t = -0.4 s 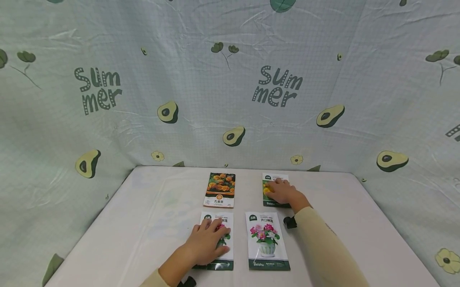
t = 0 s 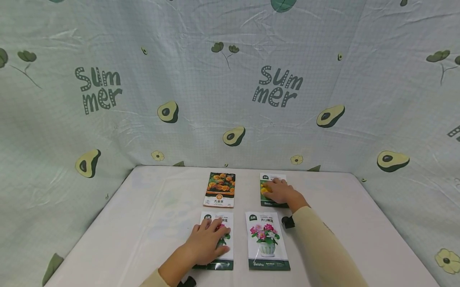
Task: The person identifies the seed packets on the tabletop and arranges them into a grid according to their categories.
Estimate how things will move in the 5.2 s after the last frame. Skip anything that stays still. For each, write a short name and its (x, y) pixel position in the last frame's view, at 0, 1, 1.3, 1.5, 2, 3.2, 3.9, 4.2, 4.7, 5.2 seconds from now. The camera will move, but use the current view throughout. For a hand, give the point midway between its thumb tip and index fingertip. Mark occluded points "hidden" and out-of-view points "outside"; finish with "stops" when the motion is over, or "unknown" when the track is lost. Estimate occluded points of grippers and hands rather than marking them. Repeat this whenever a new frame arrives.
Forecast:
green and white seed packet with yellow picture: (274, 191) (268, 191) (266, 191) (265, 191) (263, 191) (259, 191) (258, 191) (258, 191) (258, 192) hidden
right hand: (261, 189) (255, 190) (253, 190) (252, 190) (250, 190) (246, 190) stops

